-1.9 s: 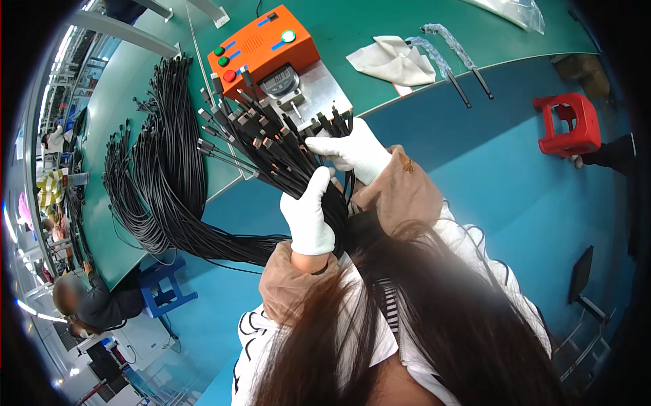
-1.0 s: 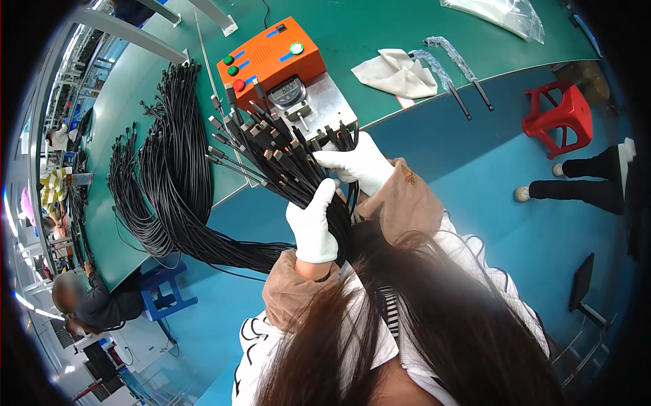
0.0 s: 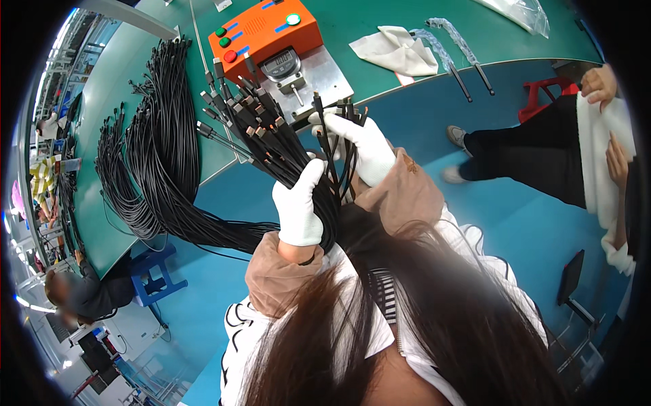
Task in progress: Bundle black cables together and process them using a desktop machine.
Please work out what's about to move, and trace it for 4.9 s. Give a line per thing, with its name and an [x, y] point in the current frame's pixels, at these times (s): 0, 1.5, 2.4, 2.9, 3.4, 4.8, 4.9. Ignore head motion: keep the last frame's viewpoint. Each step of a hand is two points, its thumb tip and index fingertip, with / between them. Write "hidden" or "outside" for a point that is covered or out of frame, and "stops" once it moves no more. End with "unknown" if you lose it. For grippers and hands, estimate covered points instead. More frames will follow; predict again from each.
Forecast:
left hand: [318, 166]/[310, 159] [321, 175]/[311, 170] [320, 176]/[313, 170] [314, 162]/[306, 154] [307, 152]/[305, 145] [318, 164]/[318, 155] [324, 168]/[322, 159]
right hand: [328, 120]/[320, 118] [321, 130]/[316, 135] [331, 129]/[324, 140] [325, 137]/[327, 132] [318, 126]/[322, 122] [326, 144]/[322, 133] [323, 142]/[321, 138]

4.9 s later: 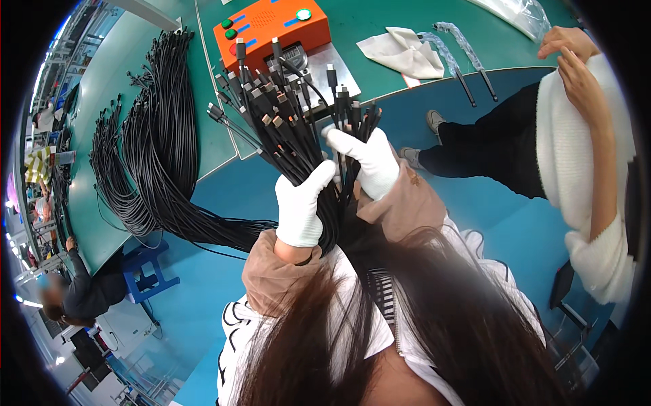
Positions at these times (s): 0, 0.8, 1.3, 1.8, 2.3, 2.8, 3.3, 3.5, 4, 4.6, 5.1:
bundle of black cables: [301, 162] [291, 176] [292, 174] [301, 185] [290, 184] [289, 179] [289, 179] [286, 176] [288, 176] [285, 172] [283, 171]
left hand: [328, 167]/[326, 157] [329, 179]/[317, 162] [324, 183]/[319, 175] [337, 193]/[331, 184] [323, 189]/[318, 181] [323, 184]/[317, 177] [322, 183]/[318, 177] [323, 181]/[316, 172] [320, 181]/[311, 172] [311, 176]/[314, 175] [313, 178]/[312, 174]
right hand: [329, 140]/[326, 136] [316, 158]/[316, 155] [377, 164]/[397, 150] [318, 93]/[304, 98] [322, 125]/[324, 129] [320, 118]/[320, 122] [319, 124]/[320, 125] [321, 135]/[317, 126] [315, 130]/[321, 137] [311, 119]/[316, 128] [315, 121]/[317, 130]

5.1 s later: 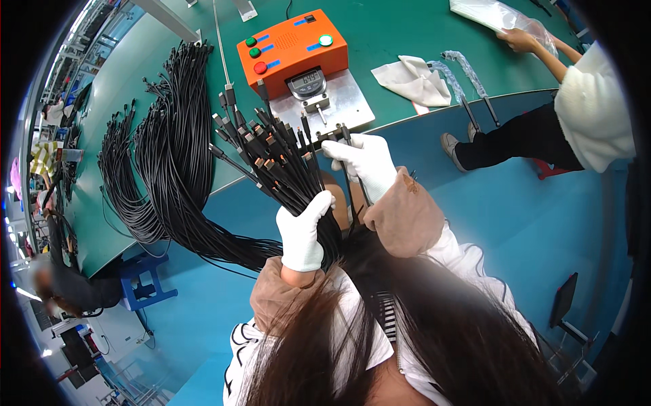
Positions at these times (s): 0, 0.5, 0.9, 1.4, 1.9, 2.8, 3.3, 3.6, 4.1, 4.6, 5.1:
bundle of black cables: [296, 190] [308, 193] [298, 193] [297, 192] [297, 191] [294, 186] [292, 183] [291, 182] [292, 181] [309, 183] [302, 185]
right hand: [330, 143]/[330, 152] [336, 139]/[332, 141] [341, 151]/[337, 157] [337, 147]/[332, 153] [337, 155]/[340, 163] [334, 143]/[333, 147] [333, 141]/[331, 143] [332, 139]/[330, 141] [332, 138]/[331, 142] [333, 145]/[330, 140] [342, 150]/[343, 154]

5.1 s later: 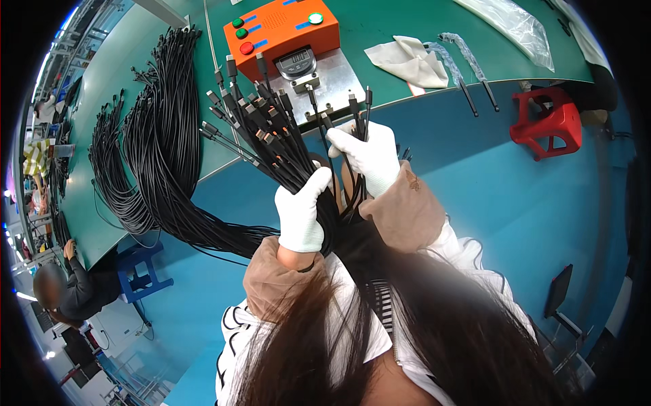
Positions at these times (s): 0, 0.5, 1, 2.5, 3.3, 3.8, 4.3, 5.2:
bundle of black cables: [292, 170] [291, 167] [290, 169] [293, 173] [302, 173] [291, 171] [290, 169] [308, 178]
left hand: [322, 173]/[317, 166] [324, 170]/[315, 157] [321, 174]/[319, 170] [323, 179]/[321, 178] [333, 180]/[324, 174] [321, 176]/[319, 173] [323, 173]/[316, 168] [342, 183]/[334, 177]
right hand: [333, 132]/[334, 136] [328, 127]/[326, 134] [327, 127]/[324, 134] [326, 133]/[328, 137] [319, 148]/[318, 143] [322, 132]/[326, 136] [321, 126]/[331, 136] [326, 126]/[323, 126]

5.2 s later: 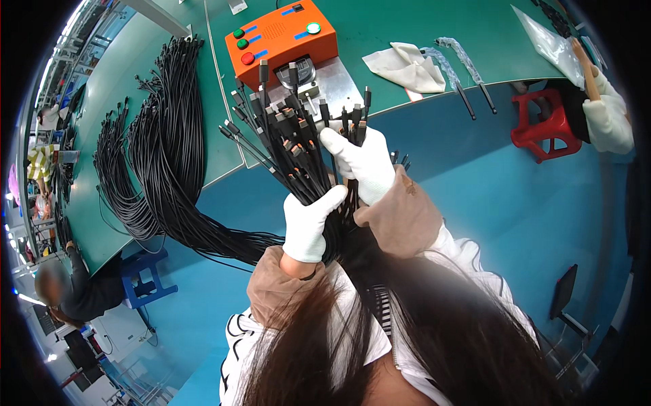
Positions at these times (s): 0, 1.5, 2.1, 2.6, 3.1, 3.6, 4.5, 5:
bundle of black cables: [309, 184] [291, 182] [305, 182] [304, 187] [284, 185] [285, 185] [285, 184] [238, 202]
left hand: [342, 189]/[334, 183] [323, 187]/[318, 183] [329, 189]/[328, 184] [334, 194]/[329, 191] [311, 187]/[307, 183] unknown
right hand: [325, 134]/[322, 133] [324, 142]/[328, 147] [320, 149]/[321, 144] [341, 130]/[331, 135] [340, 149]/[341, 154] [334, 152]/[337, 158] [335, 149]/[337, 153] [414, 164]/[411, 164]

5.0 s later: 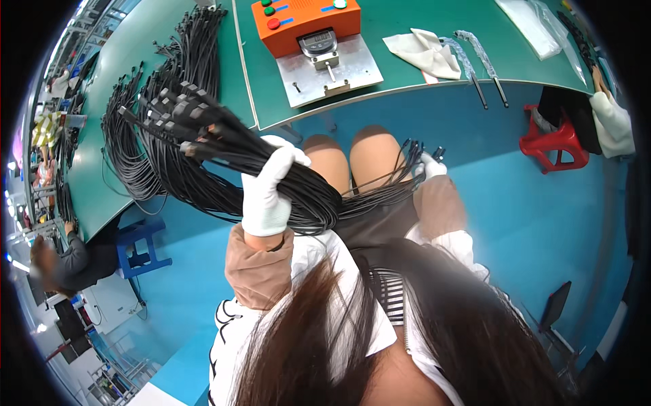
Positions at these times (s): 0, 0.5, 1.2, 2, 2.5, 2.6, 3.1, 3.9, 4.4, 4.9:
bundle of black cables: [249, 154] [323, 141] [291, 134] [291, 131] [295, 130] [296, 131] [293, 132] [287, 134] [288, 133] [293, 131]
left hand: [286, 152]/[287, 149] [351, 153]/[347, 143] [326, 135]/[320, 126] [321, 133]/[320, 126] [331, 133]/[326, 127] [326, 133]/[323, 126] [323, 133]/[319, 126] [314, 134]/[311, 129] [316, 133]/[313, 128] [324, 133]/[320, 127]
right hand: [422, 153]/[420, 153] [334, 101]/[334, 97] [341, 108]/[341, 119] [341, 97]/[334, 102] [342, 97]/[338, 105] [342, 97]/[338, 104] [355, 100]/[335, 117] [341, 100]/[322, 120] [345, 99]/[321, 118] [428, 140]/[418, 137]

